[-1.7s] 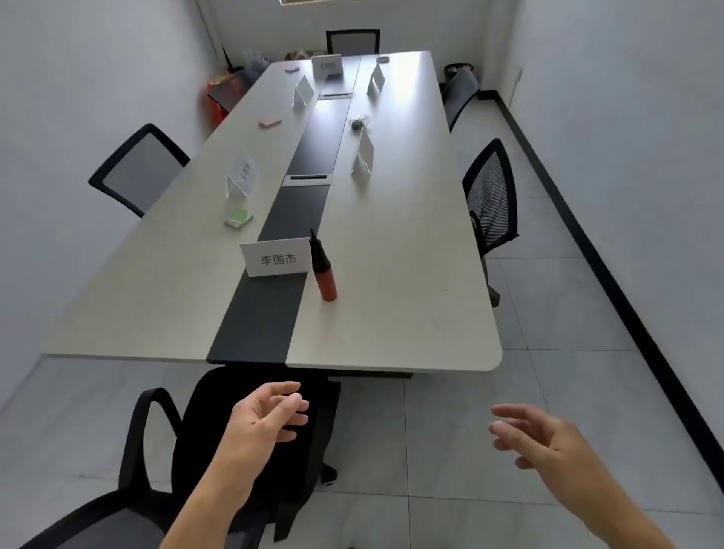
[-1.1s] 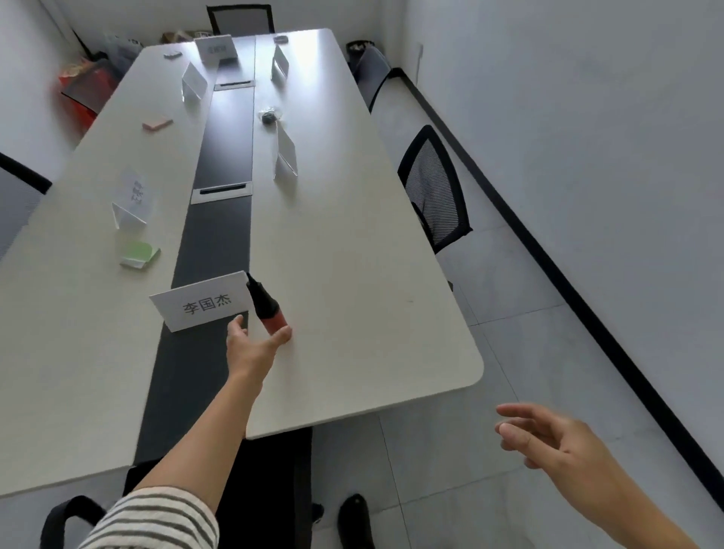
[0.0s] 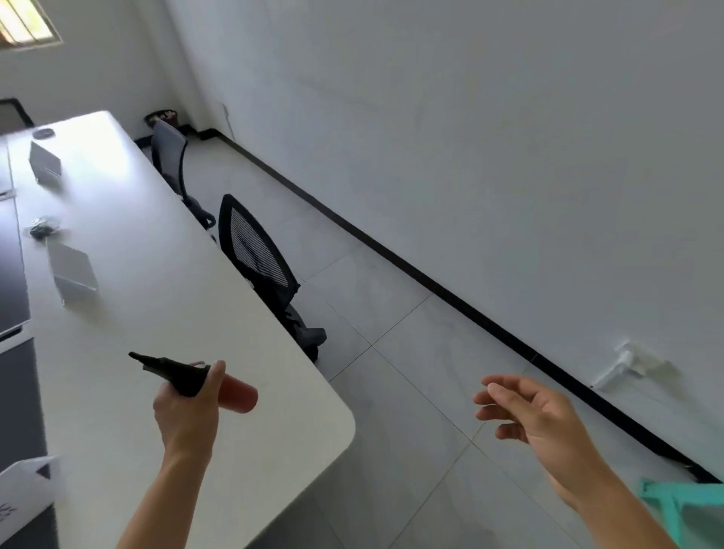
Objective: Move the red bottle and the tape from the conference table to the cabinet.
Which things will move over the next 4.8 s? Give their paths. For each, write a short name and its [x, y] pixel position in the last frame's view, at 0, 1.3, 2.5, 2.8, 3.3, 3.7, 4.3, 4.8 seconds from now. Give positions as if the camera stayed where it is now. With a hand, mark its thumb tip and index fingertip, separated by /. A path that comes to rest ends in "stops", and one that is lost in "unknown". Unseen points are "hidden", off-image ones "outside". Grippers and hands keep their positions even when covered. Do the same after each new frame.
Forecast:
red bottle with black nozzle: [204, 384] [327, 164] [181, 107] [155, 99] [71, 120] [48, 141] [55, 162] [57, 126]
dark tape roll in clear wrapper: [42, 230] [42, 230] [42, 230] [42, 230] [42, 230] [42, 230] [50, 229] [96, 147]
left hand: [220, 363]/[208, 363] [327, 171]/[320, 174] [177, 127]/[172, 130] [153, 125]/[148, 128] [70, 150]/[66, 150] [56, 171]/[54, 180] [68, 194]/[64, 193] [62, 150]/[66, 165]
right hand: [495, 391]/[483, 387] [447, 161]/[442, 161] [242, 101]/[239, 103] [190, 98]/[187, 100] [113, 123]/[109, 126] [51, 178]/[48, 183] [50, 225]/[44, 231] [83, 145]/[89, 149]

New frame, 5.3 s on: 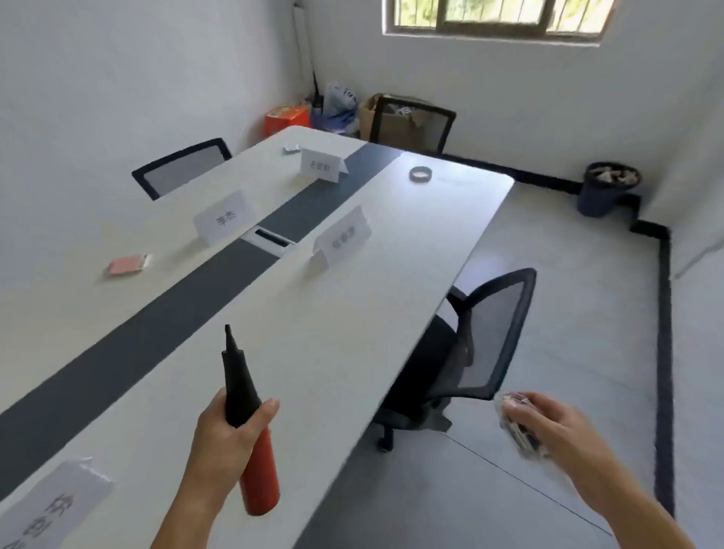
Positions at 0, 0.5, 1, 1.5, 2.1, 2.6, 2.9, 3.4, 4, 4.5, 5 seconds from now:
red bottle with black nozzle: [249, 424] [539, 374] [605, 221] [575, 159] [476, 147] [452, 156] [454, 171] [479, 167] [613, 165] outside outside
dark tape roll in clear wrapper: [521, 423] outside outside [713, 182] [537, 137] [434, 151] [418, 172] [417, 174] [523, 161] [612, 180] [680, 271]
white tape roll: [421, 173] [421, 173] [421, 173] [421, 173] [421, 173] [421, 173] [421, 173] [419, 174] [529, 161] [620, 177] [689, 265]
left hand: [283, 401]/[264, 401] [568, 370]/[553, 356] [630, 219]/[614, 216] [589, 156]/[581, 153] [481, 139]/[472, 143] [453, 146]/[446, 161] [449, 169]/[445, 171] [470, 163]/[466, 168] [592, 162]/[600, 164] outside outside
right hand: [495, 412]/[492, 410] outside outside [699, 174]/[696, 176] [532, 135]/[530, 135] [434, 150]/[426, 146] [423, 177]/[407, 165] [423, 175]/[411, 171] [538, 161]/[527, 166] [630, 182]/[623, 187] [723, 267]/[685, 297]

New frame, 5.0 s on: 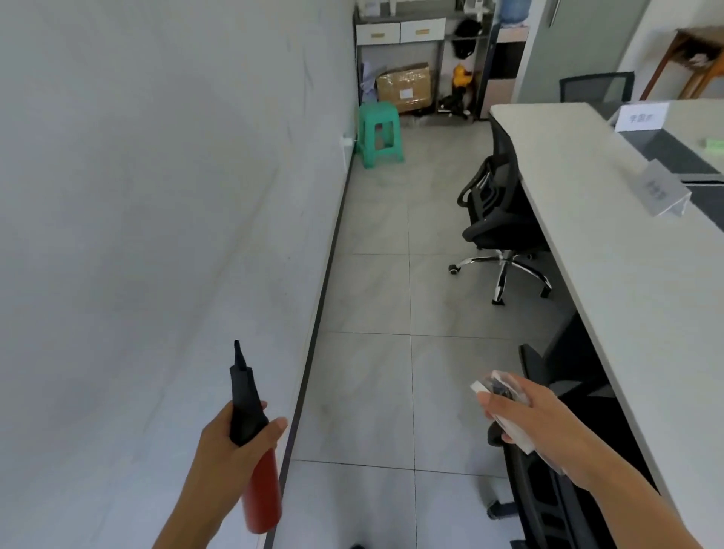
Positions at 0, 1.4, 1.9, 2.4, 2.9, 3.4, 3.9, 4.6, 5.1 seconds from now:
red bottle with black nozzle: [253, 439] [331, 72] [355, 31] [379, 11] [387, 2] outside outside outside outside
dark tape roll in clear wrapper: [503, 395] [402, 72] [402, 34] [420, 12] [422, 3] outside outside outside outside
white tape roll: [498, 410] [407, 95] [406, 55] [420, 26] [423, 14] [439, 5] outside outside outside
left hand: [287, 422]/[272, 406] [337, 111]/[330, 113] [361, 65]/[358, 64] [380, 43]/[377, 40] [388, 29]/[385, 28] [409, 19]/[405, 23] [412, 15]/[409, 15] outside outside
right hand: [472, 399]/[473, 388] [403, 103]/[405, 106] [404, 58]/[409, 75] [420, 33]/[422, 44] [421, 25]/[424, 29] [439, 12]/[441, 22] [440, 8]/[441, 14] outside [421, 3]/[424, 3]

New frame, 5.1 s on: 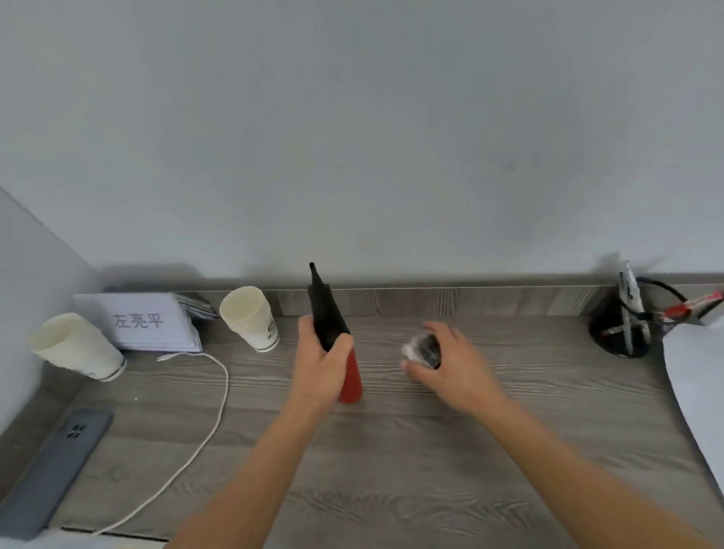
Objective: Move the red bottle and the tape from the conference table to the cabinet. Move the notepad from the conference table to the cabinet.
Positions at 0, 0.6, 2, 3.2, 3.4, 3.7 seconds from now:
red bottle with black nozzle: [335, 340] [362, 272] [420, 400] hidden hidden hidden
dark tape roll in clear wrapper: [424, 350] [402, 315] [457, 403] hidden hidden hidden
white tape roll: [413, 352] [395, 316] [456, 410] hidden hidden hidden
left hand: [347, 338]/[338, 327] [373, 310]/[363, 283] outside unknown
right hand: [400, 362]/[422, 323] [399, 346]/[420, 324] outside unknown

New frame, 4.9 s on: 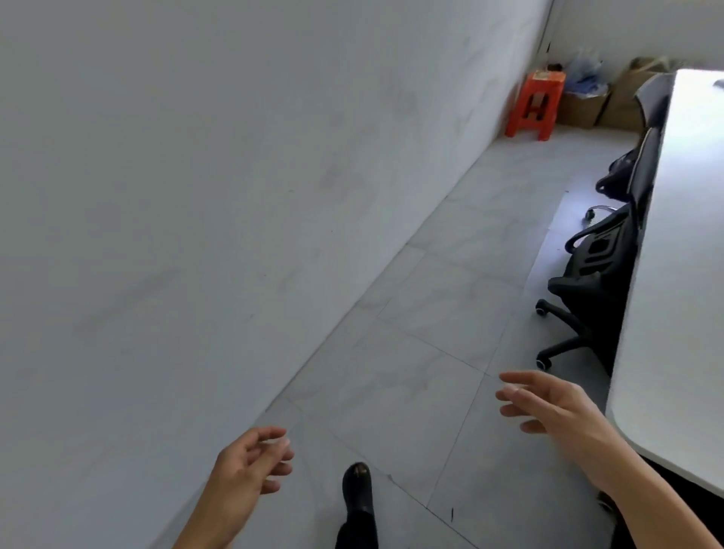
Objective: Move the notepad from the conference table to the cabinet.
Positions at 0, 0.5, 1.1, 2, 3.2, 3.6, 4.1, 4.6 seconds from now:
green notepad: hidden outside outside outside [632, 157] [535, 143] [516, 125] [523, 98]
left hand: [282, 442]/[286, 436] [397, 214]/[401, 216] [523, 168]/[526, 170] [703, 160]/[706, 162] [660, 115]/[656, 121] [551, 96]/[542, 102] [531, 92]/[529, 102] [540, 73]/[542, 75]
right hand: [496, 386]/[493, 378] [544, 269]/[542, 265] [652, 202]/[653, 199] outside [641, 125]/[685, 100] [555, 122]/[555, 115] [551, 106]/[551, 101] [575, 98]/[576, 100]

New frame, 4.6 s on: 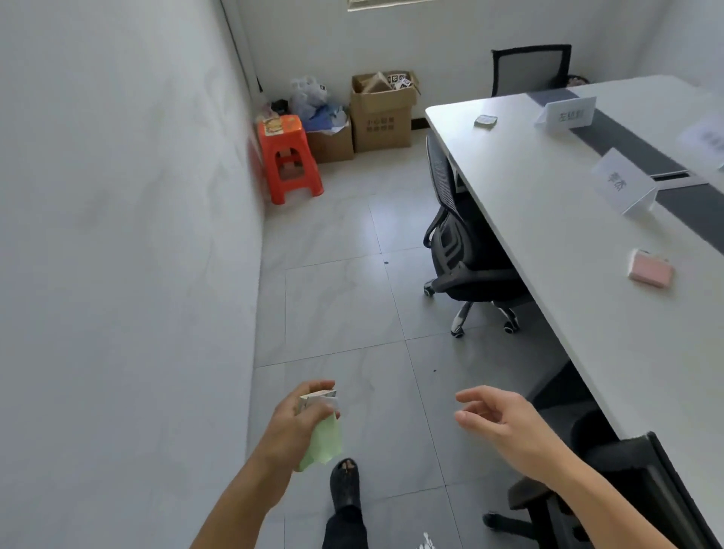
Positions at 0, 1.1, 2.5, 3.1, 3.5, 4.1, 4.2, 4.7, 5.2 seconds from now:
green notepad: [320, 431] [472, 202] [541, 186] [432, 156] [320, 129] [334, 93] [339, 84] [378, 74] [437, 81]
pink notepad: [650, 268] [650, 268] [592, 146] [487, 153] [405, 126] [415, 102] [416, 91] [436, 73] [457, 74]
left hand: [336, 405]/[340, 383] [508, 173]/[508, 174] [573, 147]/[574, 150] [452, 118]/[454, 124] [336, 108]/[335, 111] [347, 71]/[348, 79] [351, 62]/[353, 69] [389, 49]/[390, 51] [447, 43]/[446, 51]
right hand: [455, 416]/[451, 400] [593, 223]/[596, 225] [606, 133]/[616, 137] [500, 127]/[494, 123] [398, 100]/[403, 112] [401, 85]/[405, 92] [402, 76]/[405, 81] [441, 49]/[440, 65] [475, 58]/[464, 65]

